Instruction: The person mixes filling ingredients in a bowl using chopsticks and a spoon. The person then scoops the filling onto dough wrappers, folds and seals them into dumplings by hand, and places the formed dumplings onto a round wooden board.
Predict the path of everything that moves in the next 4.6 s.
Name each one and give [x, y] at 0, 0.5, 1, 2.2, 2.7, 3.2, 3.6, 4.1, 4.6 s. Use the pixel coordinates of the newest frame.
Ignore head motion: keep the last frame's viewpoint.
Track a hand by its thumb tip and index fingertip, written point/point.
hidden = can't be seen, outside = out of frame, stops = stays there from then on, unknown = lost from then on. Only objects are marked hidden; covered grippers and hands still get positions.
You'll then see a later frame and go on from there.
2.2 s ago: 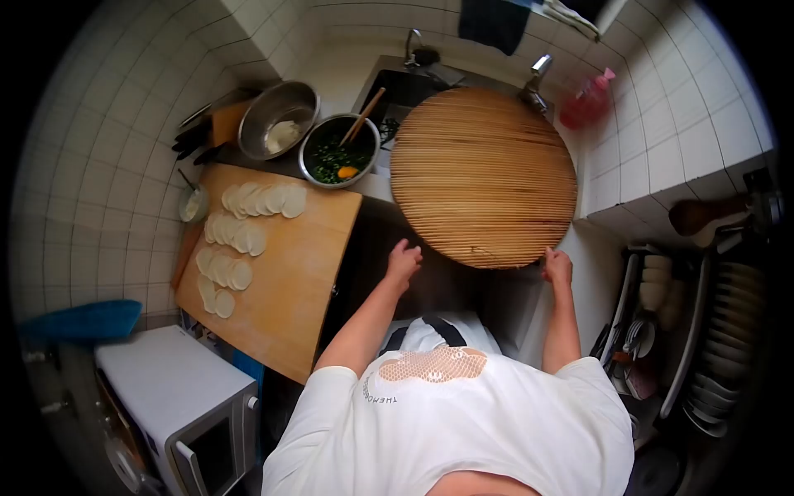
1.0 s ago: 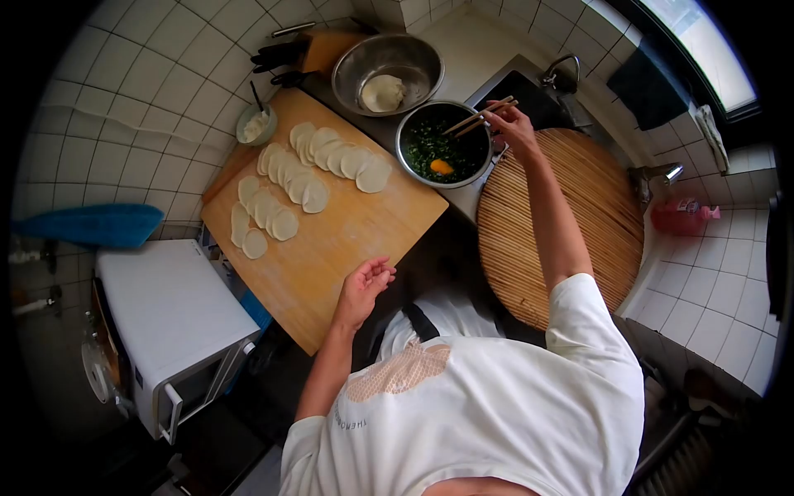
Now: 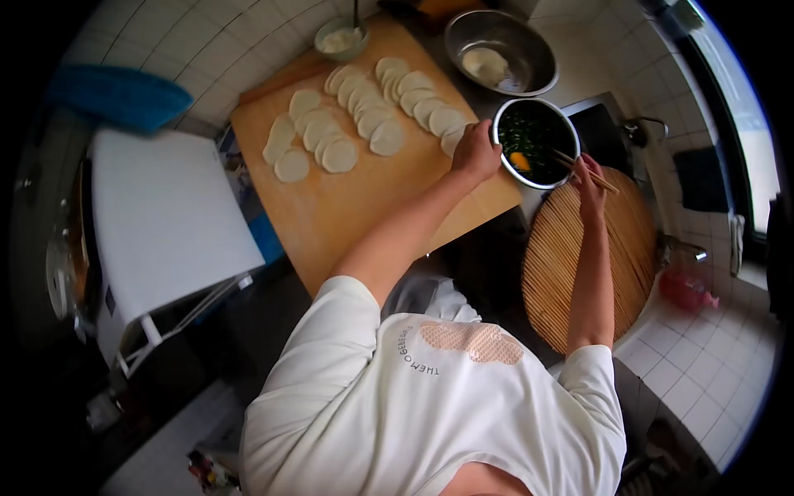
pair of wooden chopsticks: [583, 171] [577, 178] [570, 183] [570, 183] [570, 183] [570, 183] [578, 170] [584, 165] [594, 154]
left hand: [496, 147]/[487, 127] [320, 249]/[288, 239] [264, 288]/[270, 267] [303, 279]/[283, 259] [345, 206]/[334, 179] [422, 226]/[424, 205] [483, 156]/[481, 140] [500, 143]/[495, 140] [502, 144]/[496, 144]
right hand: [582, 159]/[578, 156] [562, 174]/[558, 175] [347, 302]/[325, 281] [432, 255]/[407, 227] [384, 186]/[382, 173] [544, 196]/[541, 191] [577, 161]/[575, 158] [588, 148]/[578, 156] [604, 142]/[592, 150]

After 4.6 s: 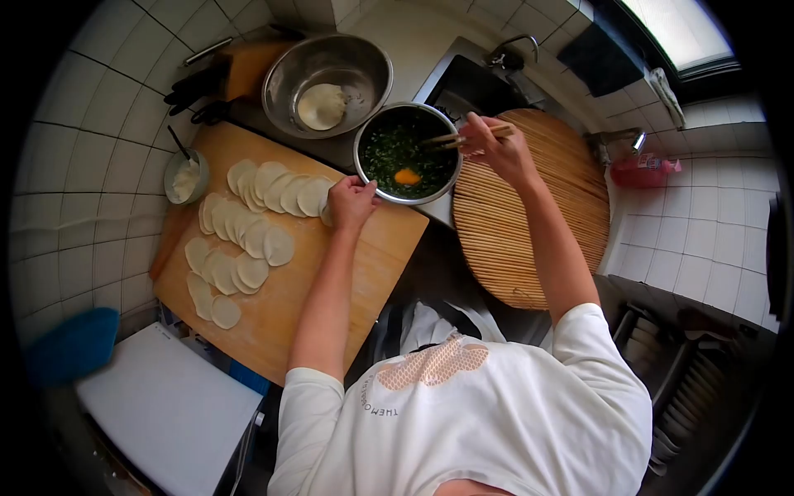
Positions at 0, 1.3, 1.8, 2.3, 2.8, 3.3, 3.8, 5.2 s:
pair of wooden chopsticks: [465, 138] [428, 178] [443, 170] [471, 163] [445, 170] [451, 116] stops
right hand: [468, 119]/[461, 134] [430, 171]/[426, 176] [448, 157]/[442, 168] [464, 151]/[467, 157] [442, 155]/[436, 165] [447, 102]/[445, 112] [472, 147]/[483, 134] [611, 390]/[610, 393]

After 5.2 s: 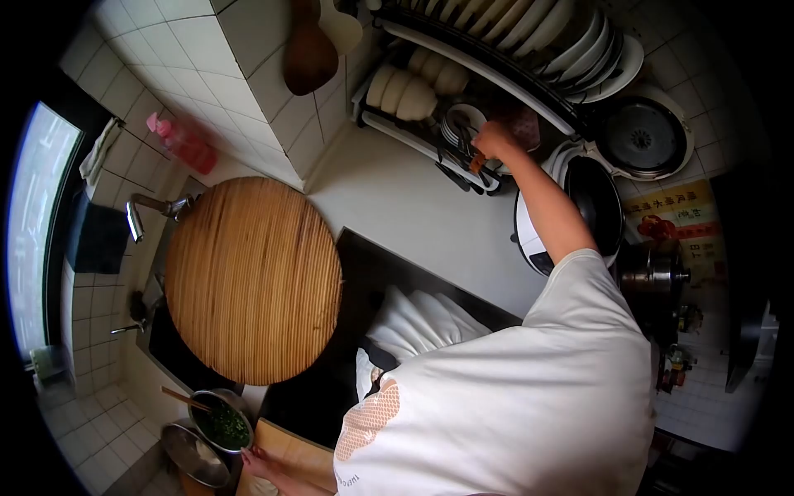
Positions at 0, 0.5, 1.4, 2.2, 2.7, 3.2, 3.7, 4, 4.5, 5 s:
long metal spoon: hidden hidden hidden hidden hidden [481, 123] [471, 123] [319, 221] [215, 422] [222, 437]
right hand: [475, 142]/[481, 140] [488, 137]/[487, 143] [470, 161]/[467, 147] [483, 148]/[483, 143] [476, 153]/[472, 146] [501, 125]/[500, 121] [515, 139]/[505, 130] [373, 208]/[352, 205] [207, 421]/[208, 419] [207, 402]/[206, 400]

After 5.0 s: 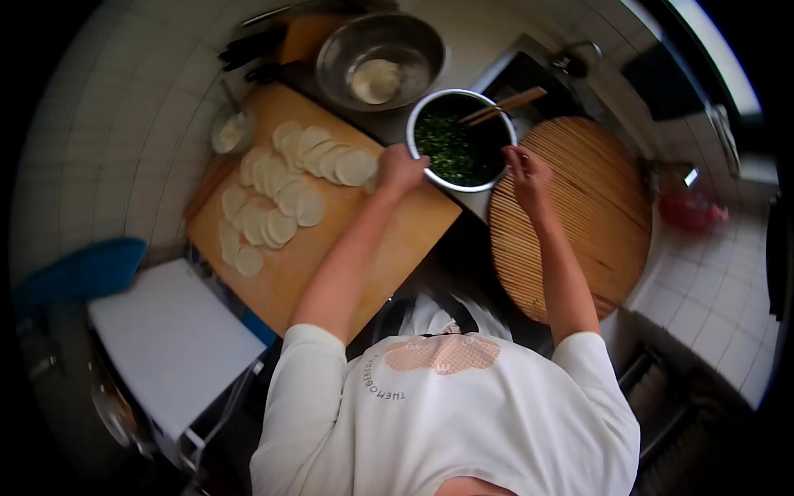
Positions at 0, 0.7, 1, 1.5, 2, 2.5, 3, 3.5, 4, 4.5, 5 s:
steel bowl of green filling: [462, 140] [422, 196] [312, 271] [275, 290] stops
long metal spoon: [492, 187] [469, 200] [335, 267] [289, 297] [303, 276] [293, 260] stops
round dough wrapper: hidden hidden hidden hidden hidden hidden [327, 346] [380, 280] [372, 270] [371, 257] [374, 229]
left hand: [425, 160]/[416, 162] [373, 252]/[373, 251] [289, 326]/[290, 323] [270, 335]/[272, 332] [249, 336]/[266, 331] [250, 353]/[267, 353] [309, 356]/[312, 352] [351, 318]/[350, 310] [356, 277]/[367, 260] [350, 267]/[356, 245] [377, 243]/[363, 218]
right hand: [506, 155]/[503, 150] [515, 203]/[499, 194] [355, 265]/[347, 261] [285, 303]/[286, 296] [295, 275]/[298, 269] [298, 335]/[297, 344] [325, 331]/[322, 337] [389, 271]/[378, 270] [390, 298]/[378, 295] [404, 282]/[391, 276] [386, 250]/[382, 229]

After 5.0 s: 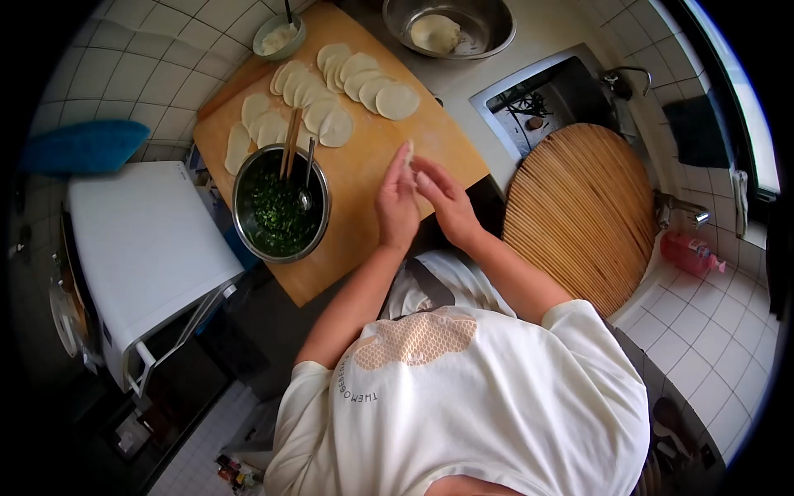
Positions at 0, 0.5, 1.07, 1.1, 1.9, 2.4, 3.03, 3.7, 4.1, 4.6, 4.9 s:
long metal spoon: [308, 174] [308, 174] [308, 174] [308, 174] [308, 174] [308, 174] [300, 187] [278, 219] [291, 217] [290, 236] [273, 233]
round dough wrapper: [409, 159] [426, 146] [427, 154] [433, 153] [406, 139] [408, 124] stops
left hand: [409, 173]/[401, 145] [410, 165]/[409, 152] [396, 158]/[389, 153] [395, 159]/[386, 152] [406, 163]/[395, 142] [419, 216]/[421, 200] [258, 276]/[249, 265] [259, 253]/[248, 236] stops
right hand: [418, 182]/[417, 162] [448, 138]/[422, 135] [442, 150]/[429, 148] [440, 151]/[430, 148] [418, 119]/[415, 114] [406, 104]/[407, 95] [290, 182]/[299, 171] [269, 222]/[273, 222] [291, 225]/[286, 221] [299, 251]/[288, 249] [289, 235]/[272, 241]

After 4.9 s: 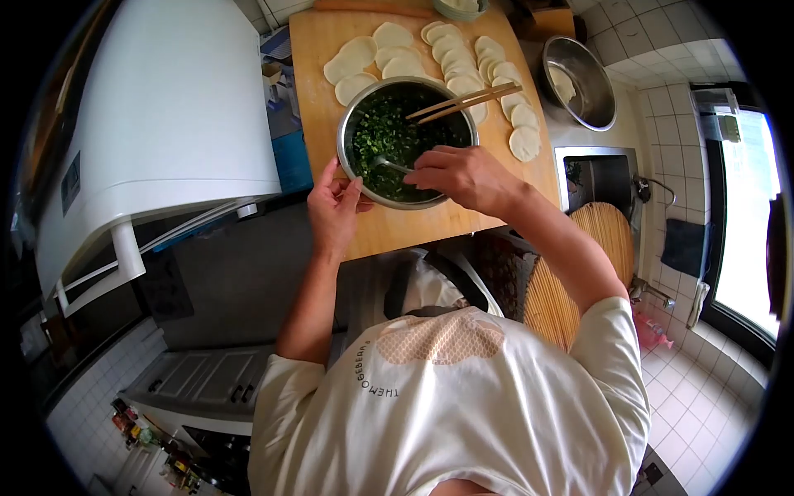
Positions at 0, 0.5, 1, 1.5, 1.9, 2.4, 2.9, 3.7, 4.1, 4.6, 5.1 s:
steel bowl of green filling: [407, 143] [407, 142] [407, 142] [406, 143] [407, 141] [408, 142] [407, 142] [406, 143] [404, 142] [408, 141] [429, 142]
long metal spoon: [398, 167] [441, 167] [431, 180] [454, 181] [398, 173] [439, 162] [443, 169] [410, 157] [434, 172] [443, 165] [477, 165]
right hand: [444, 181]/[418, 176] [458, 161]/[454, 168] [460, 187]/[443, 176] [485, 187]/[473, 180] [438, 187]/[423, 180] [455, 160]/[449, 162] [480, 188]/[465, 179] [440, 156]/[430, 157] [482, 189]/[455, 177] [464, 175]/[458, 166] [538, 142]/[543, 131]

